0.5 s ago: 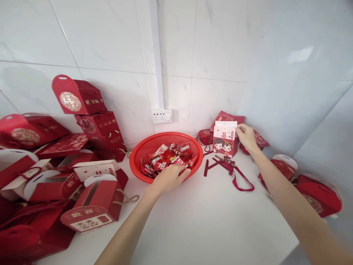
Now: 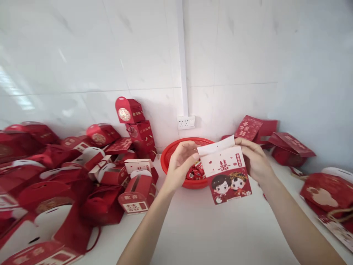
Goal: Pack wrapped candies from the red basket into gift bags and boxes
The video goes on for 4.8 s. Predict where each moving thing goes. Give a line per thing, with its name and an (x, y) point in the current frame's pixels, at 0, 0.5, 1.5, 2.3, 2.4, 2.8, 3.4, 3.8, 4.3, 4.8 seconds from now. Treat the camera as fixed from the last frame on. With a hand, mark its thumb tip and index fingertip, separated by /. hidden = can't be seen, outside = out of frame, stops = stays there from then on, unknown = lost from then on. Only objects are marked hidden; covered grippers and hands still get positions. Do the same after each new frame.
red and white gift bag with cartoon couple: (226, 171) (198, 195) (209, 220) (205, 210) stops
dark red candy packet with gold lettering: hidden hidden hidden hidden hidden hidden (198, 153) (211, 144) stops
left hand: (197, 153)/(195, 148) (194, 172)/(203, 176) unknown
right hand: (233, 147)/(234, 148) (210, 169)/(209, 172) (223, 226)/(224, 224) (216, 172)/(209, 163) (212, 159)/(207, 152) (206, 168)/(191, 158) (201, 154)/(202, 152) (211, 139)/(215, 142) (210, 140)/(211, 140) (209, 142)/(211, 140)

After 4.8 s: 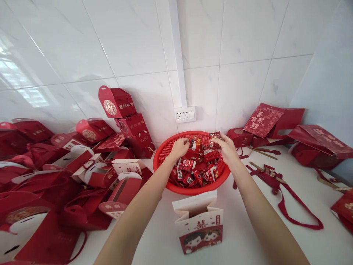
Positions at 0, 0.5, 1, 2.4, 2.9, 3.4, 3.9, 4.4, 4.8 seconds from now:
red wrapped candy: hidden hidden hidden hidden (200, 147) (208, 142) stops
left hand: (187, 144)/(190, 147) (186, 142)/(187, 144) (200, 149)/(203, 142) (202, 177)/(208, 170) (201, 147)/(201, 143) (207, 157)/(206, 155) (199, 165)/(208, 168) (205, 184)/(213, 175) (203, 169)/(208, 166)

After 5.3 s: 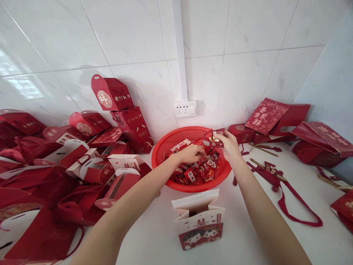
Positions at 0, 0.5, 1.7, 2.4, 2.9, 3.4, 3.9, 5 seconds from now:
dark red candy packet with gold lettering: (218, 138) (218, 138) (226, 149) (225, 173) (226, 179) (229, 185) (232, 191) (233, 189)
red wrapped candy: (210, 136) (209, 137) (212, 141) (205, 166) (205, 175) (208, 185) (212, 195) (211, 185)
small red wrapped candy: hidden hidden (193, 141) (179, 157) (181, 164) (189, 192) (188, 191) (183, 177)
left hand: (199, 157)/(206, 160) (199, 174)/(204, 173) (190, 142)/(194, 137) (173, 161)/(175, 147) (180, 168)/(182, 166) (184, 189)/(192, 190) (181, 197)/(199, 183) (183, 176)/(183, 179)
right hand: (212, 133)/(217, 134) (212, 134)/(217, 134) (211, 131)/(211, 133) (203, 157)/(206, 150) (202, 169)/(208, 159) unknown

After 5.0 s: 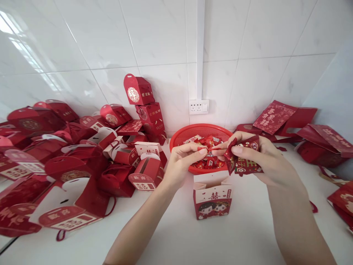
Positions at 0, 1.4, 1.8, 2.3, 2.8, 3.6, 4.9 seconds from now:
red and white gift bag with cartoon couple: (212, 198) (212, 198) (212, 198) (212, 198) (212, 198) (222, 218) (219, 203)
dark red candy packet with gold lettering: (247, 156) (247, 155) (250, 155) (252, 153) (257, 164) (268, 167) (252, 167)
red wrapped candy: (231, 155) (230, 154) (232, 154) (236, 151) (240, 168) (242, 182) hidden
small red wrapped candy: (209, 151) (209, 149) (211, 152) (213, 151) (211, 175) hidden hidden
left hand: (208, 150)/(207, 155) (208, 151)/(204, 144) (210, 154)/(207, 143) (210, 151)/(208, 147) (209, 177)/(213, 180) (212, 228)/(228, 207) (214, 221)/(229, 194)
right hand: (229, 146)/(231, 147) (228, 144)/(231, 145) (230, 145)/(231, 145) (233, 141)/(235, 142) (235, 163)/(236, 164) (243, 173)/(239, 174) (230, 163)/(231, 158)

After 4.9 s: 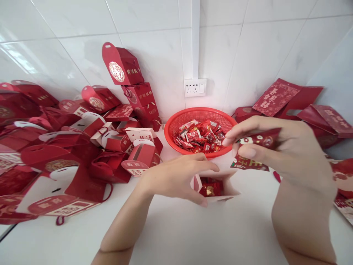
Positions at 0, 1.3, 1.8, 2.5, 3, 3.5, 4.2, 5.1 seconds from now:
red and white gift bag with cartoon couple: (215, 187) (213, 188) (213, 188) (213, 188) (212, 186) (212, 184) (209, 172) (208, 165)
dark red candy packet with gold lettering: (255, 149) (213, 139) (215, 140) (218, 145) (215, 159) (210, 170) hidden hidden
left hand: (209, 204)/(225, 178) (199, 130)/(198, 146) (203, 133)/(196, 149) (212, 149)/(209, 137) (205, 174)/(190, 171) (204, 184)/(210, 168) (198, 160)/(211, 161) (192, 135)/(196, 125)
right hand: (229, 146)/(229, 141) (211, 148)/(209, 132) (214, 151)/(218, 143) (220, 148)/(219, 139) (224, 159)/(223, 154) (223, 164)/(225, 165) (223, 160)/(216, 132) (220, 132)/(210, 128)

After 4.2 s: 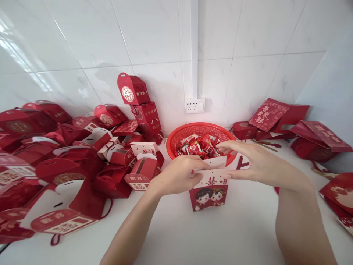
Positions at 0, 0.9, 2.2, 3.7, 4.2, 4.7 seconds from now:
red and white gift bag with cartoon couple: (209, 185) (207, 178) (150, 132) hidden (122, 113) (122, 113)
left hand: (199, 174)/(211, 175) (193, 150)/(196, 141) (118, 126)/(124, 126) unknown
right hand: (221, 173)/(215, 147) (216, 148)/(208, 144) (246, 137)/(244, 124) outside (338, 104)/(337, 103) (268, 103)/(280, 95)

